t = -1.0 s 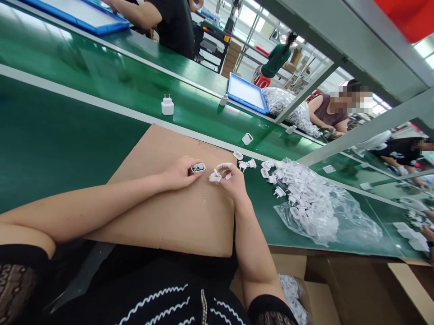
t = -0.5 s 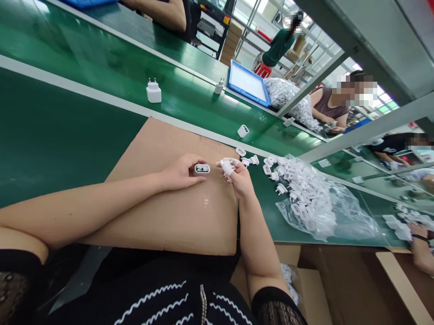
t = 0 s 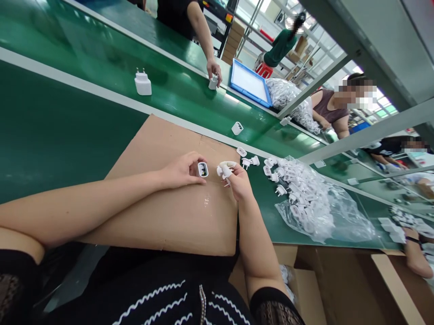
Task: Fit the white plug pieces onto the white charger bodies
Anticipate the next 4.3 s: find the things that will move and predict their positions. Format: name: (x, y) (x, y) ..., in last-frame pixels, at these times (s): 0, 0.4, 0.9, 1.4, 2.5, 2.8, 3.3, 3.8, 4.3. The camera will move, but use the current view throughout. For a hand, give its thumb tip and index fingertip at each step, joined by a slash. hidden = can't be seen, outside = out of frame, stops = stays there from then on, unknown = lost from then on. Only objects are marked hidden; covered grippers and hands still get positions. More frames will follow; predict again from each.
white charger body: (203, 169) (203, 171) (200, 170) (201, 171) (186, 97) (176, 91) stops
white charger body: (237, 128) (237, 128) (237, 128) (237, 128) (237, 128) (222, 106) (215, 143) (208, 176) (199, 171)
handful of white plug pieces: (225, 171) (219, 173) (212, 171) (213, 171) (241, 161) (243, 162) (241, 158) (216, 172) (215, 171)
left hand: (207, 182)/(207, 163) (206, 181)/(204, 172) (209, 180)/(202, 174) (208, 181)/(203, 173) (193, 100)/(179, 99) (201, 111)/(205, 93) (187, 113)/(189, 107) (203, 180)/(205, 166) (202, 179)/(199, 168)
right hand: (221, 166)/(220, 166) (215, 172)/(215, 168) (211, 174)/(205, 166) (215, 177)/(206, 168) (240, 164)/(239, 159) (240, 164)/(242, 158) (243, 165)/(240, 160) (215, 179)/(218, 167) (209, 176)/(212, 165)

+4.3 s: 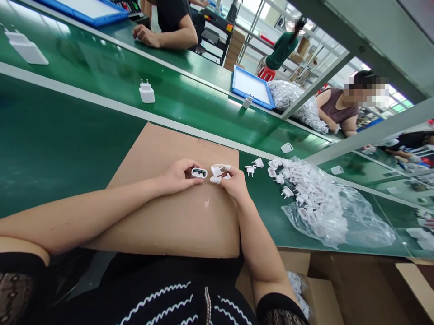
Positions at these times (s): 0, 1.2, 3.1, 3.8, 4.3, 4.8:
white charger body: (199, 172) (193, 171) (173, 104) stops
white charger body: (287, 147) (287, 147) (287, 147) (287, 147) (287, 147) (267, 153)
handful of white plug pieces: (218, 173) (205, 172) (259, 162) (242, 160) (242, 162) (228, 165)
left hand: (204, 181)/(202, 171) (200, 180)/(203, 168) (234, 135)/(228, 125) (233, 161)/(242, 152) (223, 149)/(224, 140) unknown
right hand: (211, 178)/(214, 167) (207, 175)/(199, 175) (265, 154)/(262, 158) (240, 160)/(242, 156) (242, 159)/(239, 160) (228, 169)/(229, 168)

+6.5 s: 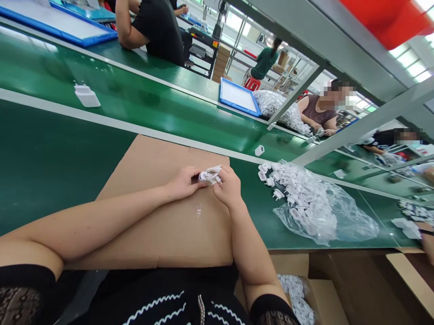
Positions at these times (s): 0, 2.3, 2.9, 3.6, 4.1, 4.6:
white charger body: (203, 176) (162, 117) stops
white charger body: (259, 150) hidden (220, 183) (202, 181) stops
handful of white plug pieces: (214, 175) (213, 171) (228, 172) (220, 176) (213, 179) (211, 178)
right hand: (216, 180)/(208, 172) (210, 177)/(211, 167) (227, 167)/(224, 165) (215, 174)/(219, 166) (214, 182)/(204, 173) (213, 183)/(202, 176)

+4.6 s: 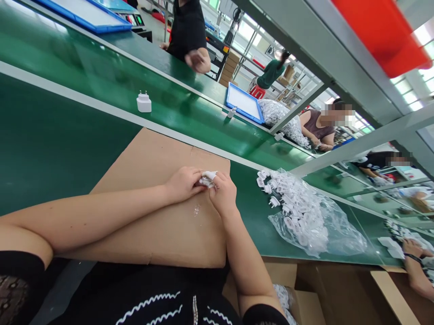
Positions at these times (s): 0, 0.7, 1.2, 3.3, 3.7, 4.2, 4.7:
white charger body: (205, 179) (204, 137) (195, 116) (38, 41) stops
clear plastic bag of plug pieces: (309, 215) (309, 215) (309, 215) (302, 208) (306, 211) (306, 215) (302, 215)
left hand: (208, 187)/(207, 178) (206, 144)/(201, 142) (207, 124)/(197, 110) (207, 184)/(212, 176) (211, 186)/(213, 177) stops
right hand: (213, 184)/(204, 175) (210, 171)/(214, 162) (208, 175)/(205, 166) (326, 178)/(331, 179) (341, 184)/(338, 187) (333, 213)/(341, 208) (322, 244)/(321, 241)

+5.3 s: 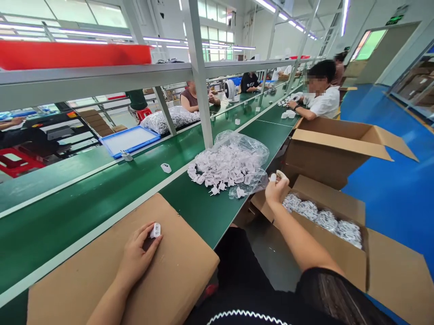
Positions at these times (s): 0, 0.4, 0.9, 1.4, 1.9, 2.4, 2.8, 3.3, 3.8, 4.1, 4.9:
white charger body: (166, 168) (166, 168) (166, 168) (166, 168) (166, 168) (166, 168) (166, 168) (166, 168) (166, 168) (63, 216) (114, 272)
white plug piece: (156, 230) (155, 231) (154, 234) (155, 237) (154, 238) (138, 234) (151, 236) (152, 232) (144, 234) (144, 234) hidden
handful of white plug pieces: hidden hidden hidden hidden (160, 194) (156, 193) (162, 210) (164, 216) (173, 249) (181, 276) (136, 250)
left hand: (159, 236)/(156, 225) (159, 236)/(157, 225) (158, 238)/(158, 226) (162, 240)/(159, 230) (162, 242)/(158, 231) (147, 238)/(143, 227) (157, 241)/(155, 230) (147, 241)/(147, 227) (93, 224)/(81, 216) (100, 218)/(91, 210) (133, 271)/(123, 257)
right hand: (272, 175)/(274, 171) (224, 195)/(229, 183) (200, 203)/(202, 194) (174, 195)/(174, 178) (162, 199)/(161, 192) (149, 193)/(149, 194) (152, 201)/(152, 205) (154, 217)/(153, 209) (182, 259)/(168, 258) (197, 279)/(185, 282) (138, 253)/(127, 252)

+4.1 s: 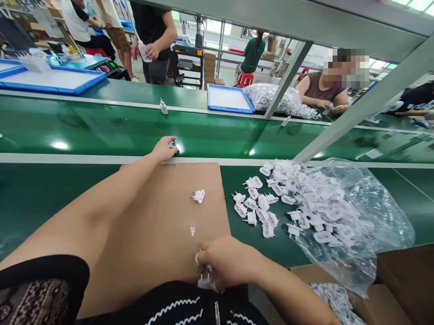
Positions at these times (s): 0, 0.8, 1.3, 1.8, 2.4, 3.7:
white charger body: (172, 144) (191, 195) (203, 197) (200, 198) (204, 198) (194, 191)
handful of white plug pieces: (203, 265) (190, 210) (193, 205) (197, 208) (192, 204) (186, 208)
left hand: (178, 150)/(177, 139) (179, 222)/(177, 200) (174, 217)/(174, 207) stops
right hand: (215, 287)/(203, 274) (191, 215)/(183, 202) (191, 212)/(185, 207) (204, 214)/(189, 207) (188, 206)/(183, 198) (183, 213)/(174, 204)

